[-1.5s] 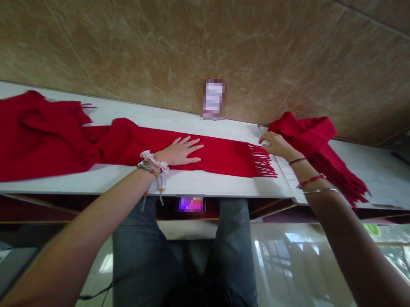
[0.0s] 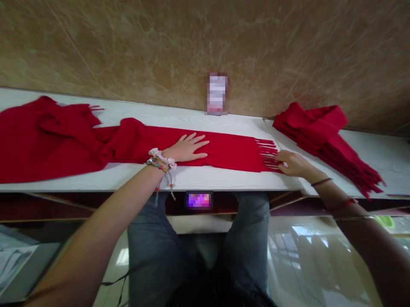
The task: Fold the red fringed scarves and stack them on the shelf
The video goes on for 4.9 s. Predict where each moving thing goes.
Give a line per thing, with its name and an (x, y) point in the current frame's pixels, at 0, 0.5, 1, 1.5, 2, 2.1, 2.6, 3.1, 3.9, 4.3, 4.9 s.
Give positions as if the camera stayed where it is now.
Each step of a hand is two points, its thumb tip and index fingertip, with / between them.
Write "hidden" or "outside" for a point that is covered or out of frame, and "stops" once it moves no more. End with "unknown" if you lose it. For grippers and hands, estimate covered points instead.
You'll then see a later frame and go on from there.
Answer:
right hand: (279, 165)/(276, 168) (273, 170)/(272, 175) (269, 168)/(267, 172) (284, 159)/(282, 163) (280, 157)/(281, 161) (283, 156)/(283, 159) (288, 165)/(288, 169) (265, 149)/(265, 152) (278, 145)/(278, 149) (257, 144)/(253, 144) (274, 144)/(271, 147)

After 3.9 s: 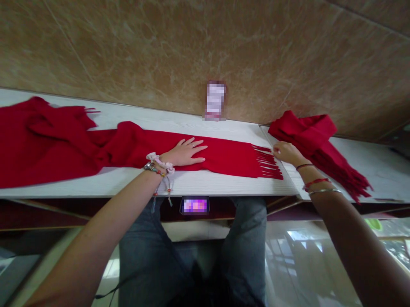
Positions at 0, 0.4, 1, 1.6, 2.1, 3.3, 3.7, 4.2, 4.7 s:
right hand: (275, 151)/(275, 155) (255, 149)/(251, 149) (271, 150)/(268, 152) (259, 150)/(256, 152) (254, 151)/(252, 153) (223, 158)/(221, 145) (235, 159)/(230, 150) (210, 154)/(208, 143) (230, 144)/(232, 137)

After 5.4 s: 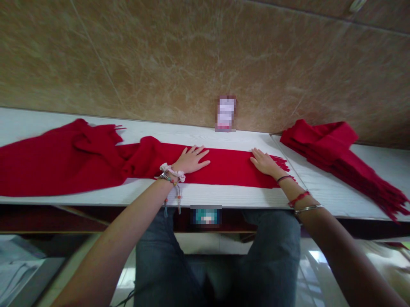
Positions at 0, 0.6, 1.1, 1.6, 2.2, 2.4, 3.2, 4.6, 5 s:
left hand: (209, 162)/(208, 151) (209, 162)/(208, 151) (209, 162)/(208, 152) (190, 162)/(189, 151) (136, 159)/(131, 149) (125, 160)/(115, 144) (101, 145)/(114, 140) (147, 173)/(164, 166) (153, 177)/(162, 170)
right hand: (251, 159)/(250, 151) (224, 171)/(225, 158) (253, 166)/(252, 156) (201, 164)/(203, 151) (225, 164)/(223, 154) (227, 164)/(224, 154) (228, 164)/(224, 155) (206, 181)/(200, 179) (209, 187)/(198, 182)

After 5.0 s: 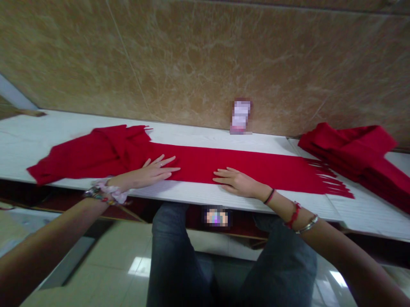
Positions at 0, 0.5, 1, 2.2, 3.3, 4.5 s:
long red fringed scarf: (202, 165) (205, 165) (207, 164) (213, 166) stops
left hand: (170, 173)/(179, 168) (201, 163)/(203, 154) (200, 155)/(201, 147) (213, 154)/(212, 147) (212, 154)/(211, 146) unknown
right hand: (221, 186)/(211, 181) (214, 178)/(210, 165) (239, 160)/(236, 152) (292, 167)/(290, 160) (307, 180)/(301, 175) (245, 171)/(241, 168)

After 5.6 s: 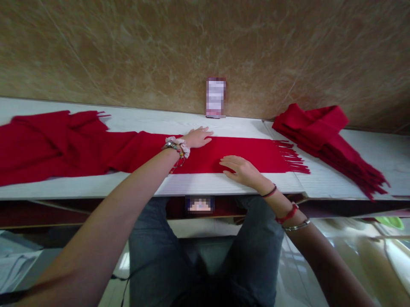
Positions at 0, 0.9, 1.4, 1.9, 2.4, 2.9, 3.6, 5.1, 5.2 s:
long red fringed scarf: (191, 155) (194, 155) (196, 155) (199, 154) (201, 154) (202, 154) (206, 139) (194, 149) (194, 149)
left hand: (211, 139)/(213, 134) (215, 138)/(216, 134) (216, 136)/(218, 137) (218, 132)/(221, 131) (220, 130)/(223, 129) (220, 130)/(221, 128) (224, 101)/(226, 99) (253, 147)/(260, 142) (253, 147)/(259, 142)
right hand: (223, 171)/(217, 165) (229, 173)/(221, 171) (223, 171)/(220, 171) (223, 167)/(219, 168) (224, 167)/(218, 164) (224, 167)/(217, 163) (233, 143)/(220, 135) (259, 159)/(258, 149) (261, 161)/(260, 151)

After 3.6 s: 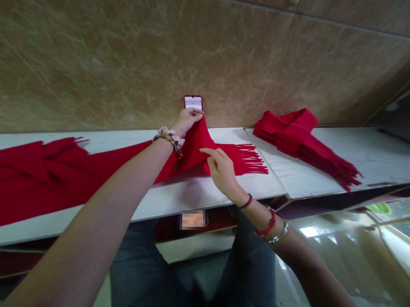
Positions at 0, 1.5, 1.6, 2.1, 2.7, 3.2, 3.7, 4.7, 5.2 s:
long red fringed scarf: (184, 155) (177, 166) (177, 165) (176, 165) (177, 171) (178, 173) (180, 164) (179, 163) (178, 168)
left hand: (201, 116)/(203, 113) (236, 155)/(243, 149) (236, 156)/(242, 149) (236, 155)/(241, 147) (187, 161)/(189, 151) (189, 152)/(190, 147) (191, 135)/(193, 137) (185, 145)/(186, 143) (217, 145)/(218, 142)
right hand: (211, 156)/(198, 150) (243, 167)/(242, 157) (245, 168)/(244, 158) (239, 170)/(239, 160) (221, 163)/(219, 154) (226, 150)/(221, 146) (227, 144)/(224, 143) (228, 144)/(225, 140) (229, 146)/(226, 147)

